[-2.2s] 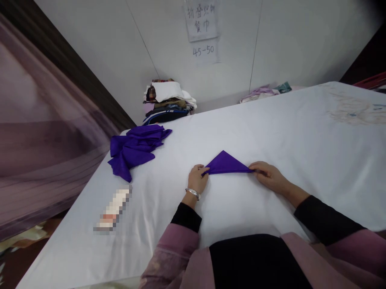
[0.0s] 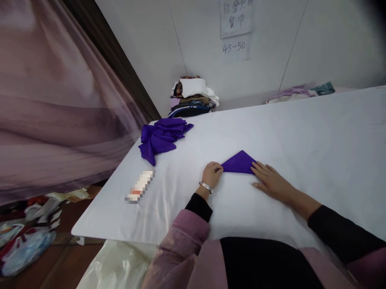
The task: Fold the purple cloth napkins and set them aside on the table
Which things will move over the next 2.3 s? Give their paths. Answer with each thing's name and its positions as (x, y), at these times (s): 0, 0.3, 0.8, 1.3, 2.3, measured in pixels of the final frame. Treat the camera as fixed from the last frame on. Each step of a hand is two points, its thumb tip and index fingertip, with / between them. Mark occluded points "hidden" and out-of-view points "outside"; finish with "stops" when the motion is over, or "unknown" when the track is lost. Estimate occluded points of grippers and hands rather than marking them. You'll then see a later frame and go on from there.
purple cloth napkin: (241, 164) (240, 164) (240, 164) (243, 162) (240, 173)
left hand: (221, 170)/(224, 170) (219, 170)/(222, 169) (218, 168)/(223, 166) (245, 172)/(238, 159) (235, 170)/(234, 163)
right hand: (253, 184)/(248, 168) (253, 185)/(248, 168) (253, 185)/(247, 171) (252, 183)/(246, 170) (249, 170)/(243, 163)

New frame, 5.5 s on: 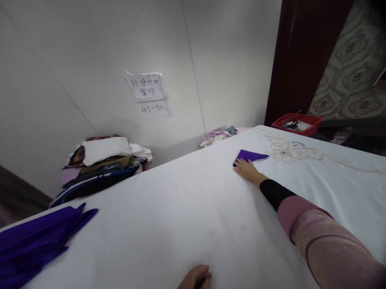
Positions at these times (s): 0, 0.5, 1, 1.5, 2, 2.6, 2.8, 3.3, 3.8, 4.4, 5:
purple cloth napkin: (12, 261) (12, 261) (12, 261) (12, 261) (32, 283) (59, 254) (88, 246) (195, 225) (189, 242) (181, 238) (190, 242)
right hand: (235, 169)/(233, 163) (236, 172)/(233, 164) (214, 273)/(204, 262) outside outside outside outside (162, 283)/(161, 265) (160, 280)/(156, 270) outside outside

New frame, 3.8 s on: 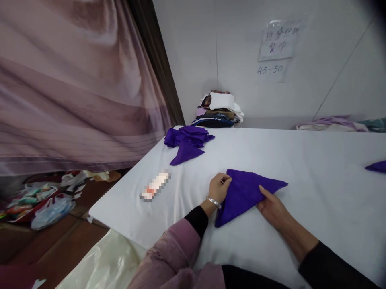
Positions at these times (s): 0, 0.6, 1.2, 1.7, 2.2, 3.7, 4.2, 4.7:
purple cloth napkin: (244, 192) (237, 184) (242, 195) (249, 183) (235, 188) (257, 186) (250, 195) (252, 194)
left hand: (229, 179)/(231, 180) (251, 210)/(256, 207) (230, 186)/(226, 184) (202, 163)/(199, 166) (211, 167)/(211, 166) (190, 159)/(193, 158) (185, 165)/(184, 161) (191, 167)/(187, 160)
right hand: (258, 186)/(252, 181) (251, 198)/(244, 193) (260, 204)/(253, 199) (342, 200)/(341, 202) (257, 199)/(254, 192) (309, 146)/(312, 153) unknown

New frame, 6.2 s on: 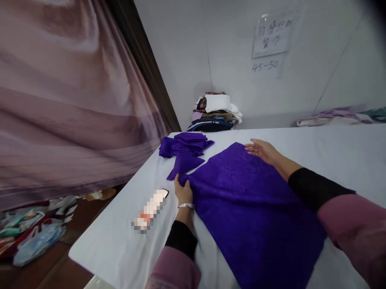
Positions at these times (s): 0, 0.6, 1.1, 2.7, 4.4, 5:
purple cloth napkin: (256, 209) (260, 208) (269, 227) (288, 241) (285, 225) (280, 219)
left hand: (187, 181)/(178, 173) (185, 183)/(176, 174) (185, 182)/(180, 175) outside unknown
right hand: (252, 141)/(250, 140) outside/(246, 279) outside (340, 221)/(340, 203) (235, 170)/(230, 159) (303, 275)/(290, 245)

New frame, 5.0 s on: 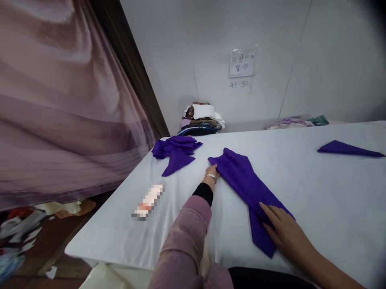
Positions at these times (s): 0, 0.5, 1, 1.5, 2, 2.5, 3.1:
purple cloth napkin: (252, 191) (252, 150) (241, 174) (244, 185) (241, 182) (240, 182) (240, 186)
left hand: (217, 161)/(218, 161) (205, 122)/(205, 120) (200, 185)/(200, 186) (188, 195)/(188, 197) (224, 196)/(221, 185) (222, 185)/(218, 176) unknown
right hand: (266, 221)/(257, 203) (290, 135)/(286, 132) (289, 192)/(278, 191) (291, 208)/(282, 202) (246, 200)/(241, 185) (269, 191)/(270, 176) (249, 171)/(251, 163)

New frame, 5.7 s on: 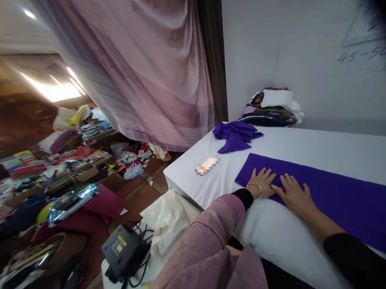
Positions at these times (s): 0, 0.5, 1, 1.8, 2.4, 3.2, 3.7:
purple cloth napkin: (323, 193) (316, 194) (311, 191) (299, 190) (309, 192) (309, 188) (311, 188)
left hand: (279, 187)/(276, 174) (283, 187)/(274, 172) (247, 168)/(239, 159) unknown

